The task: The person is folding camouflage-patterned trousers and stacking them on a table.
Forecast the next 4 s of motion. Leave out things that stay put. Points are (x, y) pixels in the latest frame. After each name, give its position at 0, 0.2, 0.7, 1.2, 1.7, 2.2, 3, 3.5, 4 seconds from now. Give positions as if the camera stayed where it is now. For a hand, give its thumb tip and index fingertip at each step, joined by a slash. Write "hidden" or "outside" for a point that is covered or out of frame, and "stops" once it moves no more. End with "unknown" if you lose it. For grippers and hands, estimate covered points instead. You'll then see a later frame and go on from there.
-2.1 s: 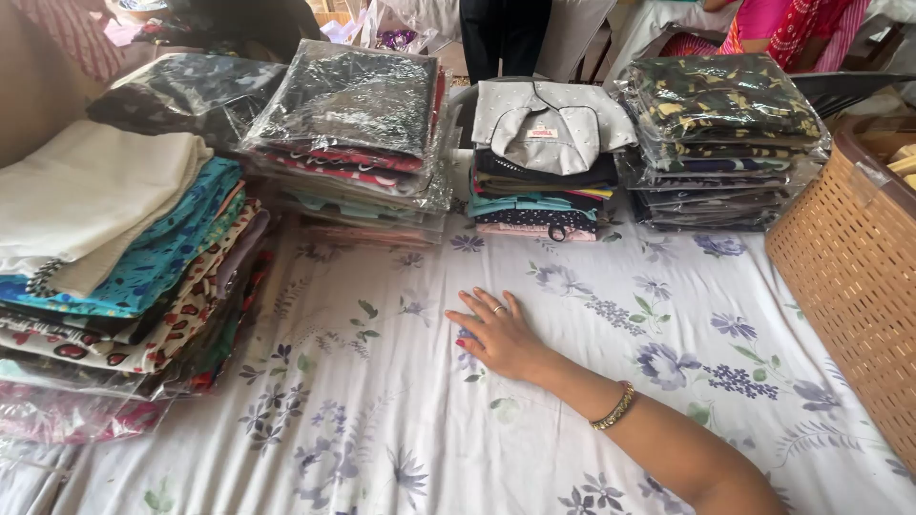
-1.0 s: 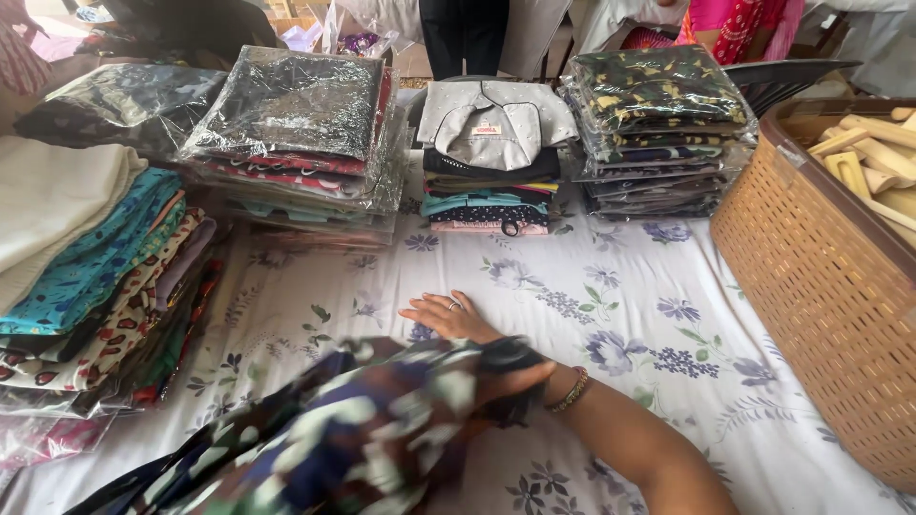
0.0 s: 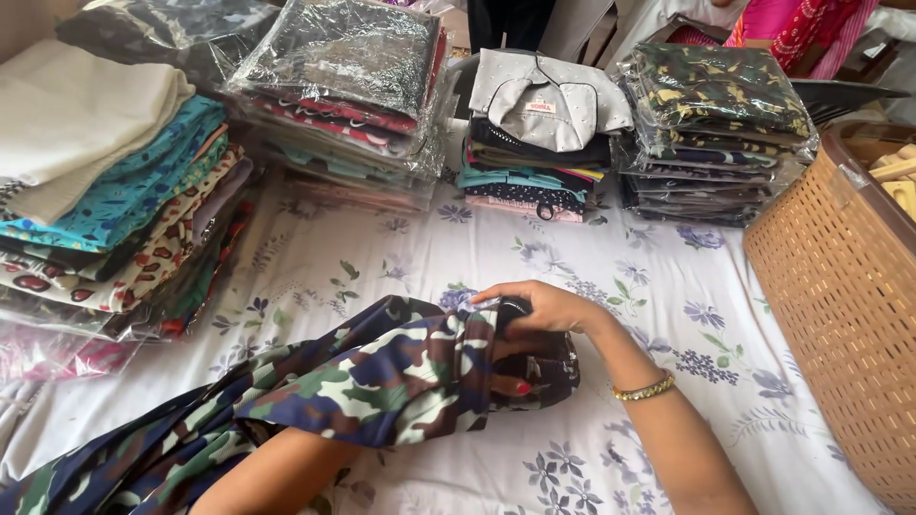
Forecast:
camouflage-patterned trousers: (322, 393) (357, 365) (513, 333) (524, 350) (514, 285) (519, 305) (491, 313) (498, 317) (489, 310)
left hand: (463, 395)/(476, 356) (471, 420)/(486, 369) (395, 411)/(442, 330) (311, 362)/(372, 314) (321, 222)/(324, 198) (475, 392)/(507, 367) (621, 431)/(652, 407) (628, 456)/(664, 412) (665, 475)/(712, 452)
right hand: (522, 332)/(477, 307) (550, 282)/(534, 269) (738, 327)/(730, 281) (860, 301)/(852, 286) (817, 224)/(836, 210) (742, 371)/(732, 353) (659, 321)/(660, 310) (741, 316)/(735, 300) (730, 332)/(724, 314)

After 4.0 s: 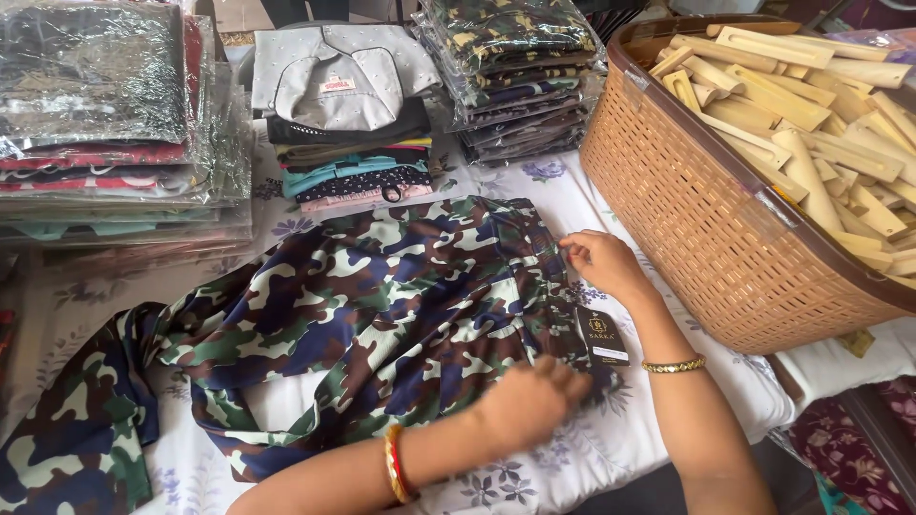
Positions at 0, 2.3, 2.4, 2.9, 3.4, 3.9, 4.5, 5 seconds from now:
camouflage-patterned trousers: (343, 329) (398, 348) (383, 340) (375, 338) (363, 343) (377, 355) (339, 363) (343, 356)
right hand: (572, 260)/(563, 245) (680, 157)/(698, 104) (628, 171)/(648, 125) (545, 226)/(558, 169) (565, 226)/(577, 175) (614, 204)/(634, 162) (584, 304)/(554, 262) (571, 253)/(567, 239)

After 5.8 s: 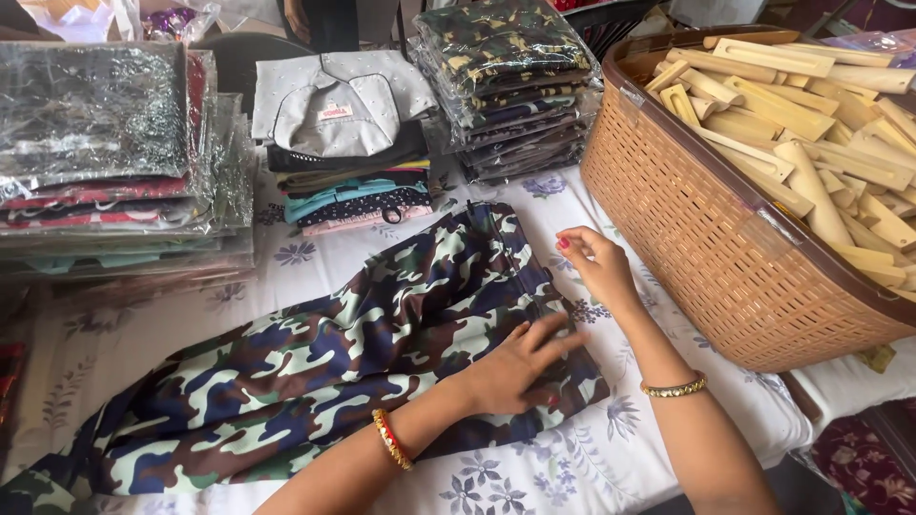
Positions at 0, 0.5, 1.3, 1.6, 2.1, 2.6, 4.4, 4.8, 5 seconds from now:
camouflage-patterned trousers: (329, 372) (341, 375) (353, 341) (359, 350) (355, 351) (340, 314) (423, 310) (322, 353) (345, 356)
left hand: (549, 397)/(580, 339) (298, 372)/(296, 320) (136, 259)/(140, 261) (185, 326)/(170, 276) (134, 368)/(121, 351) outside (142, 392)/(142, 353) outside (91, 421)/(116, 361)
right hand: (559, 248)/(559, 240) (525, 294)/(537, 240) (556, 277)/(551, 249) (543, 276)/(541, 238) (525, 239)/(504, 193) (552, 189)/(560, 180) (602, 235)/(604, 228) (612, 205)/(611, 203) (569, 225)/(572, 199)

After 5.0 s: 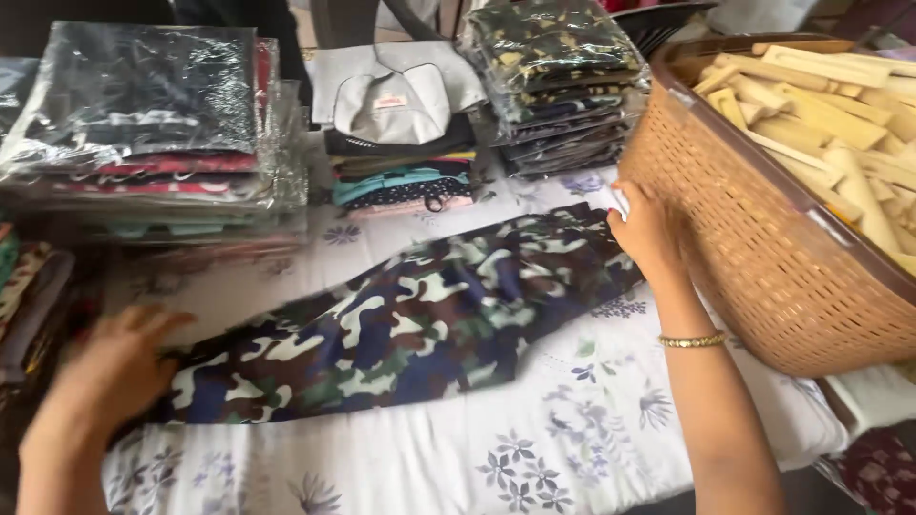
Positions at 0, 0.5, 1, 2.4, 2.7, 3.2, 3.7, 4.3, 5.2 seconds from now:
camouflage-patterned trousers: (394, 329) (405, 321) (427, 339) (470, 346) (455, 352) (436, 350) (358, 192) (414, 290) (416, 288)
left hand: (166, 375)/(187, 321) (472, 375)/(508, 339) (394, 335)/(403, 298) (291, 427)/(309, 410) (295, 370)/(302, 362) (286, 358)/(283, 346) (63, 203)/(74, 193) (205, 361)/(205, 330) (137, 271)/(68, 282)
right hand: (612, 212)/(617, 187) (635, 254)/(638, 245) (625, 253)/(622, 227) (634, 264)/(634, 258) (636, 268)/(650, 259) (647, 261)/(645, 255) (672, 164)/(669, 140) (683, 300)/(662, 283) (458, 358)/(438, 313)

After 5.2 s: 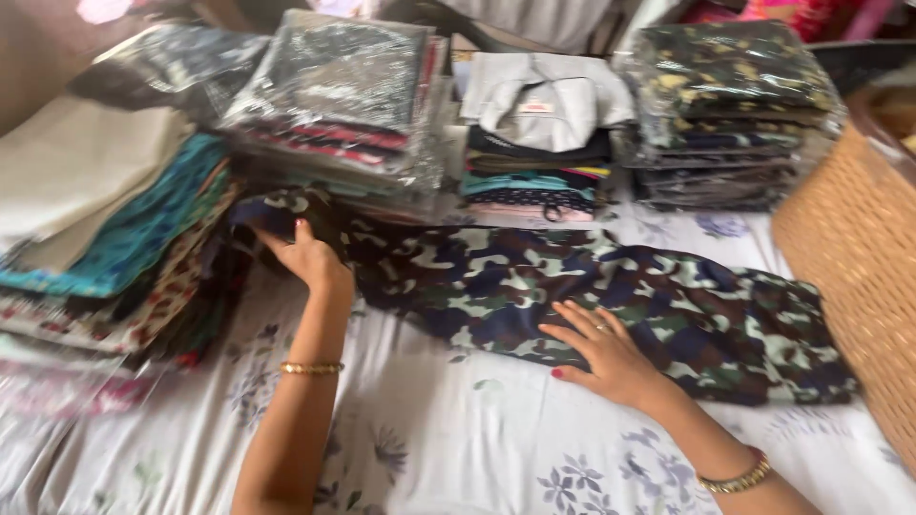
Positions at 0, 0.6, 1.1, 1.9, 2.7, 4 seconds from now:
camouflage-patterned trousers: (530, 293) (627, 313) (611, 313) (557, 327) (551, 324) (547, 317)
left hand: (309, 220)/(261, 217) (542, 306)/(544, 288) (468, 288)/(488, 257) (416, 303)/(415, 268) (415, 293)/(416, 266) (592, 414)/(619, 388)
right hand: (554, 372)/(545, 323) (738, 295)/(725, 290) (689, 312)/(691, 265) (664, 310)/(671, 286) (645, 329)/(670, 267) (655, 265)/(657, 226)

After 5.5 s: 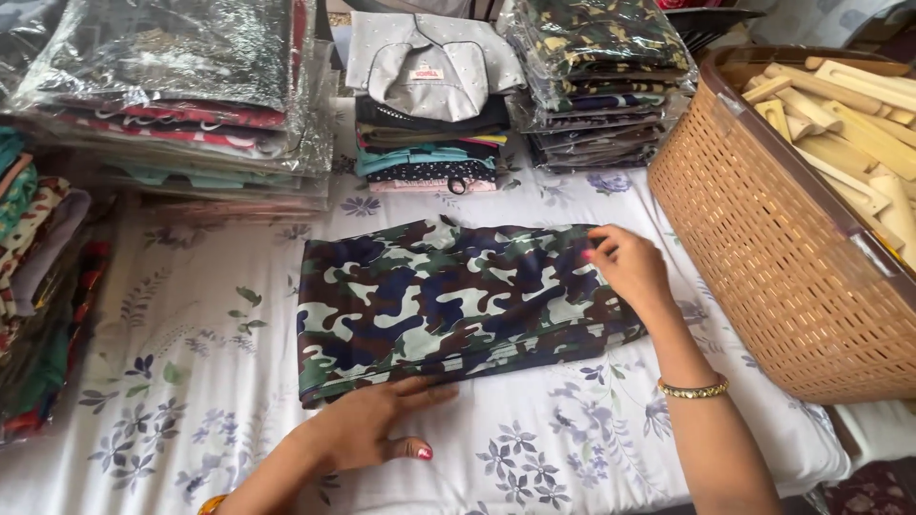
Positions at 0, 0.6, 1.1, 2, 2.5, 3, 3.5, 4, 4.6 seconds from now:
camouflage-patterned trousers: (465, 305) (463, 298) (462, 299) (470, 300) (474, 296) (460, 295) (457, 296) (465, 292) (423, 305)
left hand: (432, 442)/(442, 385) (349, 340)/(361, 319) (344, 342)/(348, 314) (334, 365)/(328, 351) (325, 279)/(326, 257) (315, 254)/(318, 220) (410, 217)/(408, 192) (291, 327)/(272, 280) (262, 344)/(245, 280)
right hand: (589, 255)/(593, 236) (601, 287)/(605, 266) (608, 299)/(601, 284) (589, 272)/(588, 241) (549, 274)/(544, 241) (480, 323)/(468, 281) (484, 324)/(472, 282) (458, 351)/(441, 303) (462, 356)/(447, 311)

